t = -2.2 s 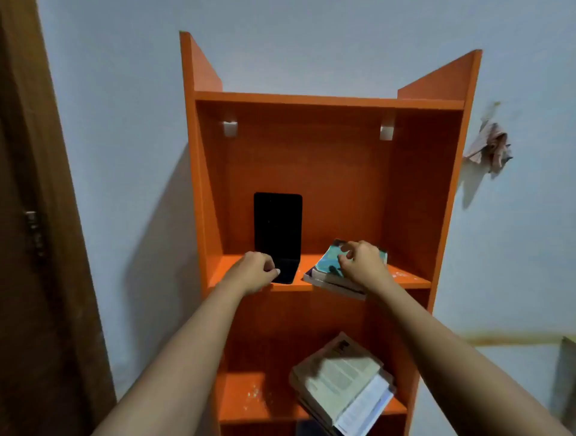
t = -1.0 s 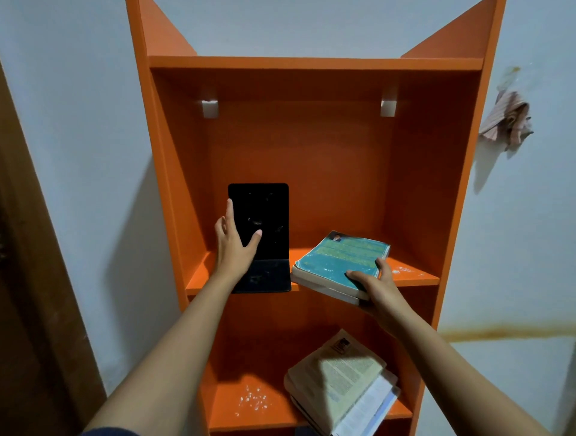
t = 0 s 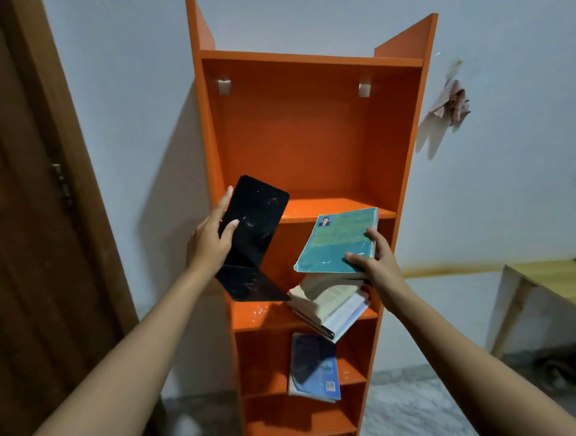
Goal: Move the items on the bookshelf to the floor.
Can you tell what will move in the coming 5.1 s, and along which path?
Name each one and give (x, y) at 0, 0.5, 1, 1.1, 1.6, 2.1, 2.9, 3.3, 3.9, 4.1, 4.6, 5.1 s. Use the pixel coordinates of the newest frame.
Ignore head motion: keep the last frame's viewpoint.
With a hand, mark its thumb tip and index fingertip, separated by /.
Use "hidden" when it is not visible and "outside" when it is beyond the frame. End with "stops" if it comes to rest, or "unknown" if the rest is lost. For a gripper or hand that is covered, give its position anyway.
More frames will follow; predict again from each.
black metal bookend: (251, 239) (109, 377) outside outside outside outside outside outside outside outside outside hidden
teal paperback book: (337, 243) (203, 367) (153, 423) outside outside outside outside outside outside outside stops
left hand: (237, 220)/(229, 185) (95, 361)/(80, 316) outside/(38, 423) outside outside outside outside outside outside outside outside (191, 417)/(185, 418)
right hand: (344, 258)/(362, 230) (217, 375)/(223, 341) (169, 414)/(162, 394) (171, 434)/(162, 413) outside outside outside outside outside outside outside (229, 384)/(224, 377)

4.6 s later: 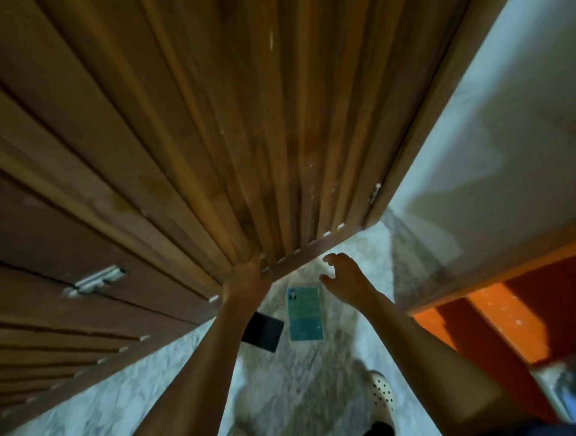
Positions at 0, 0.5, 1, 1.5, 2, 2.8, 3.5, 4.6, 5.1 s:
stack of books with cream cover: hidden outside outside outside outside outside outside (413, 338) (332, 341)
blue textbook: (563, 391) (563, 391) (563, 391) (571, 398) (566, 396) (557, 406) (535, 422) (302, 303) (280, 313)
left hand: (260, 256)/(259, 257) (433, 270)/(421, 260) outside outside/(569, 365) (555, 403)/(551, 369) (562, 406)/(555, 382) (568, 417)/(571, 395) (297, 301)/(291, 280) (266, 316)/(264, 304)
right hand: (320, 273)/(324, 256) (535, 306)/(530, 285) outside outside outside outside outside (421, 342)/(419, 318) (342, 338)/(350, 324)

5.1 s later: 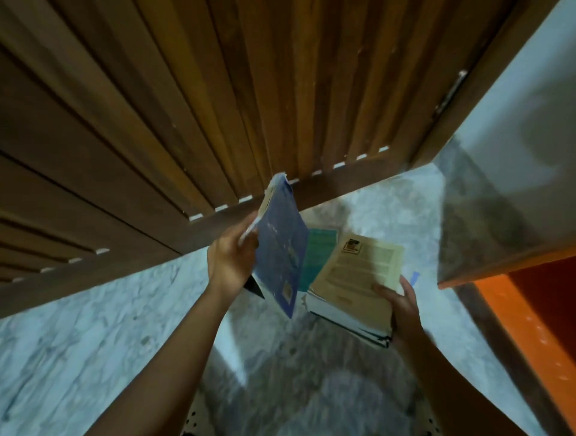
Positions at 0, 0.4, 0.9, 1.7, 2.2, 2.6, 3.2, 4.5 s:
stack of books with cream cover: (357, 285) (315, 288) (321, 284) (324, 312) stops
blue textbook: (280, 245) (277, 256) (284, 276) (316, 268) (338, 269) (332, 271) (329, 264) hidden
left hand: (254, 231)/(255, 214) (259, 239)/(257, 225) (265, 250)/(264, 237) (288, 244)/(287, 231) (307, 261)/(301, 248) (302, 279)/(292, 265) (316, 268)/(301, 247) unknown
right hand: (370, 287)/(381, 272) (324, 282)/(337, 266) (326, 273)/(349, 259) (348, 272)/(353, 263) (369, 265)/(353, 262) (359, 267)/(365, 253) (342, 268)/(357, 254) unknown

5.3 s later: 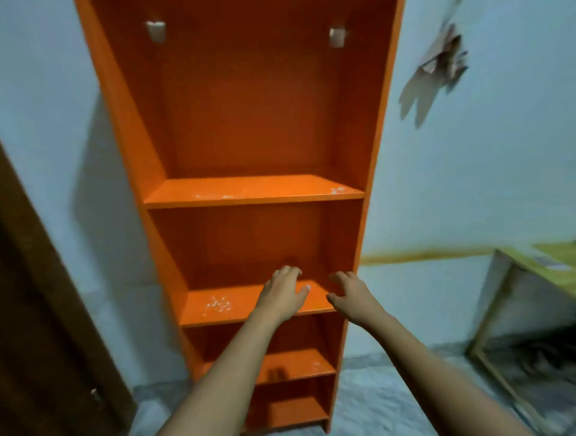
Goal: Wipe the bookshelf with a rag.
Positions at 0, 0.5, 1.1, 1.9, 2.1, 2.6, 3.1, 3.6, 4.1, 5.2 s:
pink checkered rag: (445, 56) (445, 56) (445, 56) (450, 47) (467, 50) (469, 143) (396, 196) (306, 213) (232, 177) (275, 142)
left hand: (308, 282)/(300, 269) (445, 219)/(437, 211) (444, 58)/(438, 50) (439, 38)/(443, 33) (460, 26)/(460, 24) (458, 115)/(458, 111) (376, 166)/(368, 161) (283, 180)/(273, 177) (205, 141)/(192, 133) (259, 113)/(258, 106)
right hand: (327, 294)/(331, 276) (455, 222)/(456, 215) (480, 70)/(477, 67) (464, 21)/(463, 10) (479, 26)/(476, 15) (477, 121)/(482, 117) (395, 165)/(396, 164) (292, 174)/(289, 176) (216, 138)/(211, 136) (280, 106)/(275, 105)

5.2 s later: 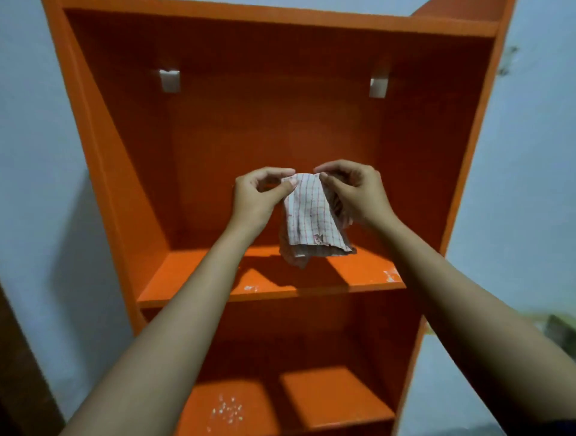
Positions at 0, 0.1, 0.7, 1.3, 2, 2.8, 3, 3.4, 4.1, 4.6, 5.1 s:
pink checkered rag: (313, 218) (343, 226) (388, 282) (391, 280) (376, 282) (278, 268) (259, 264) (227, 277) (329, 291) (231, 315) (183, 302)
left hand: (295, 183)/(294, 175) (321, 186)/(320, 178) (375, 244)/(374, 239) (293, 235)/(294, 230) (196, 258)/(200, 254) (184, 264)/(190, 257) (160, 252)/(173, 235) (132, 230)/(89, 192) (129, 245)/(91, 199) stops
right hand: (323, 175)/(316, 173) (353, 178)/(344, 176) (405, 241)/(392, 242) (376, 251)/(380, 244) (341, 255)/(350, 242) (243, 254)/(248, 242) (226, 253)/(228, 240) (195, 275)/(188, 258) (312, 253)/(305, 236) (195, 298)/(196, 268) (145, 277)/(157, 278)

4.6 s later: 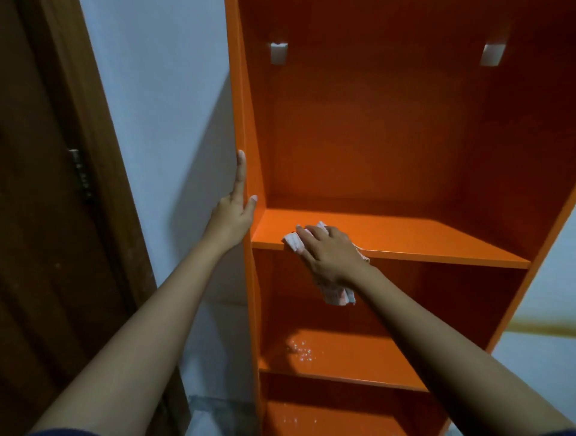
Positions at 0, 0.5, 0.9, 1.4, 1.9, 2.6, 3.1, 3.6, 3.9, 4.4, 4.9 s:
pink checkered rag: (326, 265) (284, 250) (291, 258) (297, 296) (366, 378) (311, 352) (301, 385) (400, 387) (421, 387) (376, 377) (327, 370)
left hand: (257, 192)/(235, 151) (257, 193)/(238, 152) (258, 192)/(239, 153) (255, 203)/(237, 168) (263, 291)/(246, 270) (259, 309)/(238, 297) (258, 299)/(236, 285) (261, 309)/(237, 296) (260, 308)/(233, 297) (257, 307)/(238, 298) (260, 305)/(242, 295)
right hand: (298, 246)/(298, 222) (258, 224)/(263, 227) (256, 225)/(262, 236) (272, 271)/(268, 269) (372, 342)/(365, 342) (300, 326)/(299, 329) (288, 367)/(276, 373) (417, 367)/(415, 362) (435, 369)/(433, 365) (364, 372)/(369, 367) (312, 374)/(312, 356)

